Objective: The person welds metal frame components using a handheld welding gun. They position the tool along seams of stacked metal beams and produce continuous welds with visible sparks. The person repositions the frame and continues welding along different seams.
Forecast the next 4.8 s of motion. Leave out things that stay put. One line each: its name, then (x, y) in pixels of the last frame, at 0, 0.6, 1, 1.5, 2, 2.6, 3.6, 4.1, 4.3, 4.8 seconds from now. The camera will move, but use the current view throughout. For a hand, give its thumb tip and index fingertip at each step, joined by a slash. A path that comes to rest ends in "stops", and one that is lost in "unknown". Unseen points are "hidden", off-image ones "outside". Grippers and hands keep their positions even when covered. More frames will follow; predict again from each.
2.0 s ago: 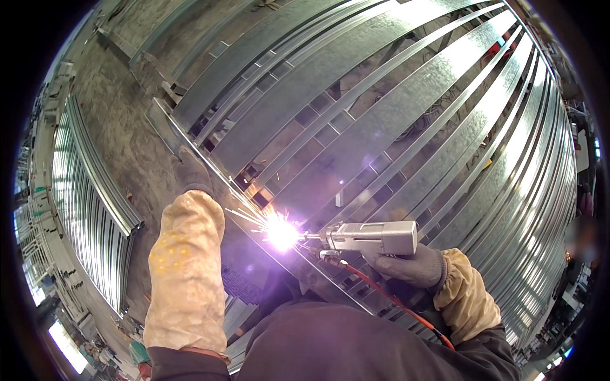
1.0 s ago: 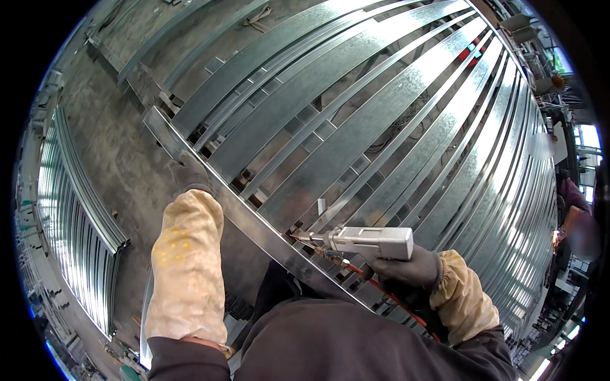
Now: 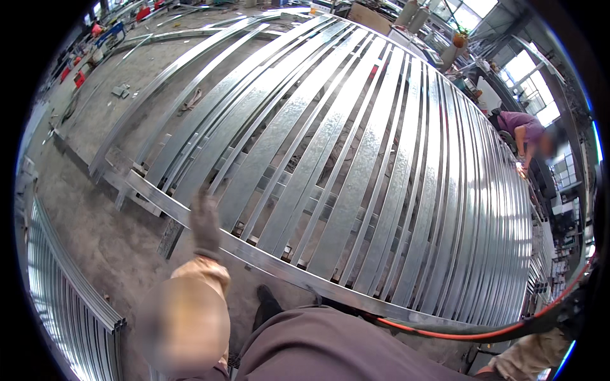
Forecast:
silver handheld welding gun: (441, 151) (458, 140) (343, 194) (296, 213) (289, 212) (290, 211) (293, 213) (295, 215) (304, 217) (305, 219)
left hand: (208, 197)/(203, 186) (470, 325)/(492, 306) (367, 286)/(374, 256) (317, 260)/(287, 242) (318, 262)/(288, 244) (323, 260)/(289, 242) (323, 261)/(294, 243) (322, 264)/(297, 246) (325, 266)/(304, 246) (324, 266)/(308, 249)
right hand: (575, 273)/(563, 256) (458, 189)/(443, 187) (357, 203)/(346, 205) (303, 222)/(292, 217) (296, 221)/(286, 219) (296, 223)/(286, 222) (301, 226)/(289, 220) (304, 225)/(293, 222) (312, 227)/(302, 224) (314, 229)/(302, 227)

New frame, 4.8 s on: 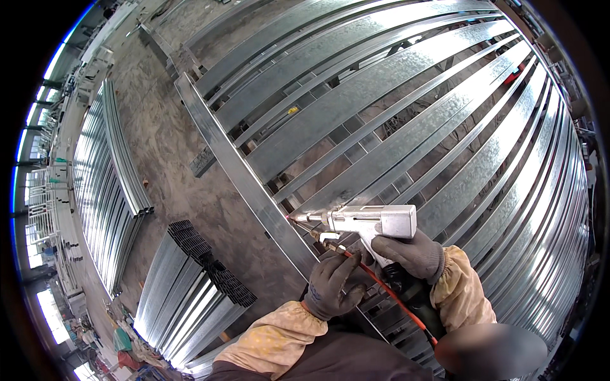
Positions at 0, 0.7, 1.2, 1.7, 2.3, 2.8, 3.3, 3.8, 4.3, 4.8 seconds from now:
silver handheld welding gun: (372, 221) (375, 222) (376, 226) (379, 230) (382, 234) (384, 237) (386, 241) (390, 245) (392, 249) (394, 255)
left hand: (362, 285)/(354, 256) (362, 286)/(360, 255) (363, 288)/(361, 260) (363, 290)/(364, 263) (364, 291)/(368, 269) (365, 293)/(372, 272) (366, 297)/(373, 276) (368, 300)/(377, 280) (369, 302)/(378, 284) (371, 305)/(380, 288)
right hand: (376, 243)/(362, 227) (377, 244)/(365, 232) (379, 249)/(366, 234) (381, 253)/(367, 236) (384, 256)/(370, 243) (386, 261)/(373, 246) (388, 265)/(376, 249) (391, 269)/(378, 253) (394, 274)/(380, 257) (396, 278)/(382, 265)

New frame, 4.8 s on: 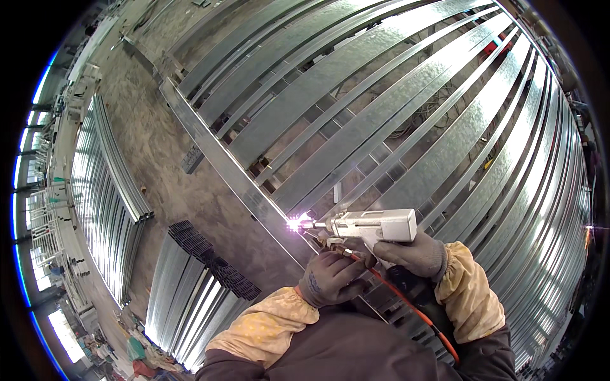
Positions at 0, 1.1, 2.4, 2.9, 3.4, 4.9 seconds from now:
silver handheld welding gun: (374, 225) (385, 236) (391, 244) (398, 256) (399, 256) (404, 263)
left hand: (360, 280)/(365, 261) (364, 290)/(374, 270) (367, 298)/(378, 278) (372, 310)/(385, 288) (373, 308)/(385, 287) (376, 313)/(389, 294)
right hand: (378, 248)/(363, 236) (388, 260)/(375, 244) (394, 268)/(381, 251) (402, 279)/(389, 267) (402, 278)/(388, 264) (406, 284)/(395, 277)

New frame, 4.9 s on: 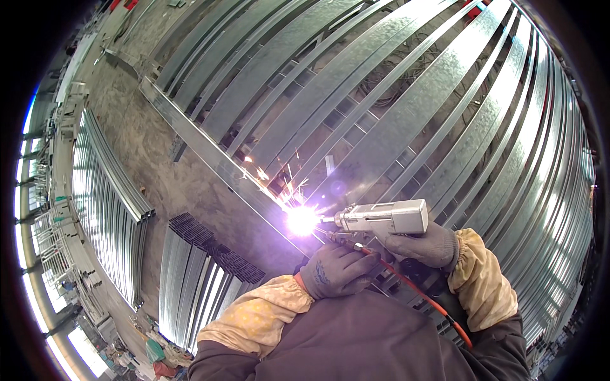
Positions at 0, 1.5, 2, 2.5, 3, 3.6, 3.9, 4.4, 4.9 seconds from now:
silver handheld welding gun: (383, 218) (392, 230) (396, 234) (399, 237) (400, 240) (401, 245) (402, 247) (406, 250) (402, 246)
left hand: (364, 278)/(374, 256) (371, 285)/(384, 266) (375, 285)/(386, 269) (375, 289)/(388, 271) (375, 292)/(390, 273) (376, 295)/(390, 275) stops
right hand: (387, 241)/(376, 235) (397, 253)/(382, 241) (401, 257)/(386, 244) (403, 263)/(389, 247) (405, 266)/(392, 255) (404, 270)/(392, 261) (405, 275)/(391, 258) (409, 277)/(397, 258) (405, 274)/(392, 257)

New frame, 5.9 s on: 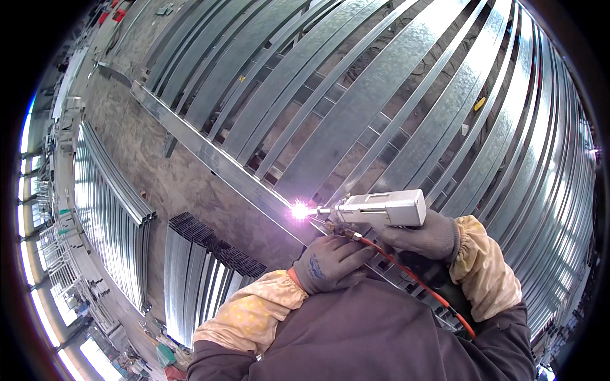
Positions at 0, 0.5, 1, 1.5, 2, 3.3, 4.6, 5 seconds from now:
silver handheld welding gun: (380, 209) (382, 208) (454, 217) hidden hidden (396, 210) (400, 214) (401, 214)
left hand: (362, 272)/(373, 250) (361, 273)/(372, 252) (328, 274)/(328, 258) (305, 240)/(292, 224) (295, 219)/(290, 214) (313, 239)/(307, 232) stops
right hand: (386, 239)/(372, 226) (386, 236)/(376, 229) (462, 243)/(450, 236) unknown

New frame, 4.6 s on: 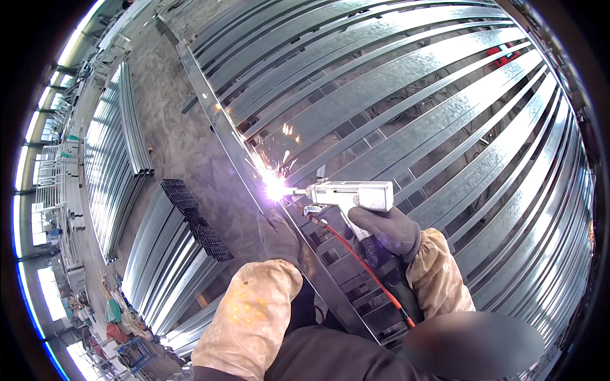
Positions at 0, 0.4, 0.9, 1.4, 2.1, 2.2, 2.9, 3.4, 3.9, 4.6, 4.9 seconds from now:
silver handheld welding gun: (351, 196) (353, 198) (367, 210) (366, 214) (363, 216) (364, 216) (363, 218) (365, 218) (367, 221) stops
right hand: (351, 214)/(341, 202) (353, 217)/(343, 208) (368, 228)/(357, 218) (367, 232)/(355, 225) (363, 237)/(353, 226) (363, 238)/(354, 226) (362, 240)/(353, 223) (364, 241)/(356, 226) (365, 245)/(356, 230) stops

